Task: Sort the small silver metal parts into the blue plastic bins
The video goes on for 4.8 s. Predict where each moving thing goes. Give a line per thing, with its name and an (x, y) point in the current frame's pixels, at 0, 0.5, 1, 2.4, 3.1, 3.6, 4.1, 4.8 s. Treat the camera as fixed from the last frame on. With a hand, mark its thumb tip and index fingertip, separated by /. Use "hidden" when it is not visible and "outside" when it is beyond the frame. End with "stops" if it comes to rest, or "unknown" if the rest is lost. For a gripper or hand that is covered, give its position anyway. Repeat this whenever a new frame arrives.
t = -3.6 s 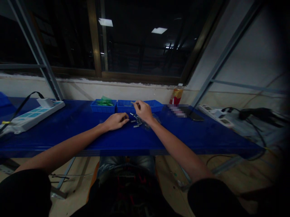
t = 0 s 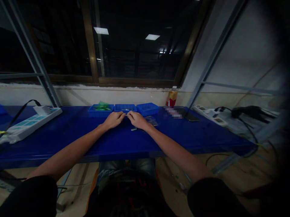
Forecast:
left hand: (126, 114)/(124, 118) (125, 115)/(124, 118) (127, 117)/(127, 113) (125, 114)/(124, 120) (125, 114)/(123, 120) (127, 116)/(127, 116) (125, 113)/(125, 118) (128, 117)/(128, 114)
right hand: (128, 115)/(128, 117) (127, 117)/(126, 114) (128, 114)/(129, 118) (127, 117)/(127, 116) (127, 117)/(126, 115) (128, 113)/(130, 118) (132, 114)/(132, 107) (130, 112)/(131, 118)

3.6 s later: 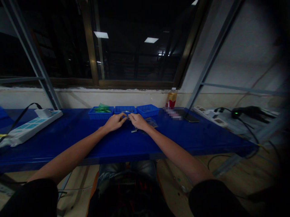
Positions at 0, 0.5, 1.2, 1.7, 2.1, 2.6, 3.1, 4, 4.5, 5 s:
left hand: (127, 118)/(127, 118) (125, 115)/(125, 120) (128, 119)/(128, 115) (126, 115)/(125, 119) (126, 116)/(127, 116) (128, 118)/(128, 114) (128, 116)/(127, 118) (124, 117)/(123, 123) (126, 120)/(127, 118) (124, 116)/(123, 121)
right hand: (128, 115)/(130, 120) (132, 116)/(132, 109) (130, 114)/(131, 120) (128, 118)/(128, 117) (128, 116)/(128, 115) (129, 115)/(130, 118) (128, 112)/(129, 111) (126, 121)/(125, 119) (126, 117)/(128, 121) (126, 119)/(126, 118)

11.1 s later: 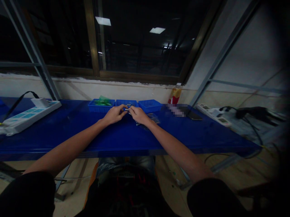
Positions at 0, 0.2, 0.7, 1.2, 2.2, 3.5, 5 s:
small silver metal part: (127, 110) (127, 109) (127, 108) (127, 109) (134, 106) hidden hidden
small silver metal part: hidden hidden hidden hidden (127, 118) (127, 110) (128, 109)
left hand: (127, 112)/(128, 109) (126, 111)/(127, 109) (127, 110)/(126, 108) (127, 110)/(127, 112) (126, 119)/(126, 118) (126, 110)/(126, 112) (128, 112)/(128, 108)
right hand: (129, 109)/(129, 113) (128, 110)/(128, 113) (129, 109)/(129, 112) (129, 109)/(128, 110) (134, 106)/(136, 107) (128, 111)/(127, 111) (129, 109)/(129, 113)

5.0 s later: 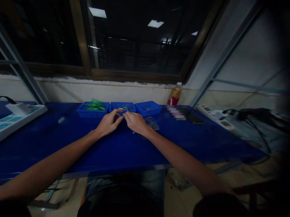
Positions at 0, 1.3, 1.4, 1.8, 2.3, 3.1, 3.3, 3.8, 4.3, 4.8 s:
small silver metal part: (123, 115) (121, 120) (121, 122) (123, 118) (123, 118) (122, 120) (123, 118) hidden hidden hidden
left hand: (123, 118)/(123, 113) (121, 119)/(122, 119) (120, 118)/(121, 117) (122, 119)/(123, 118) (123, 119)/(123, 117) (123, 121)/(123, 118) (122, 118)/(123, 118) (137, 133)/(134, 129) (121, 115)/(119, 120) (122, 115)/(123, 114)
right hand: (124, 115)/(124, 118) (124, 123)/(121, 120) (123, 123)/(121, 122) (123, 119)/(124, 120) (126, 118)/(125, 120) (124, 118)/(125, 121) (124, 119)/(124, 118) (134, 106)/(135, 103) (124, 120)/(122, 116) (124, 113)/(124, 116)

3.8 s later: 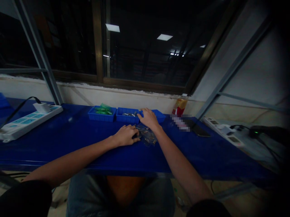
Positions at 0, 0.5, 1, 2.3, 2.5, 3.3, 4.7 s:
left hand: (140, 139)/(137, 136) (126, 120)/(124, 126) (127, 121)/(128, 120) (135, 131)/(133, 127) (130, 126)/(130, 126) (129, 122)/(130, 120) (128, 122)/(130, 120)
right hand: (139, 113)/(140, 110) (129, 125)/(127, 122) (129, 119)/(129, 122) (132, 121)/(131, 123) (132, 122)/(131, 122) (132, 118)/(132, 123) (130, 126)/(129, 123)

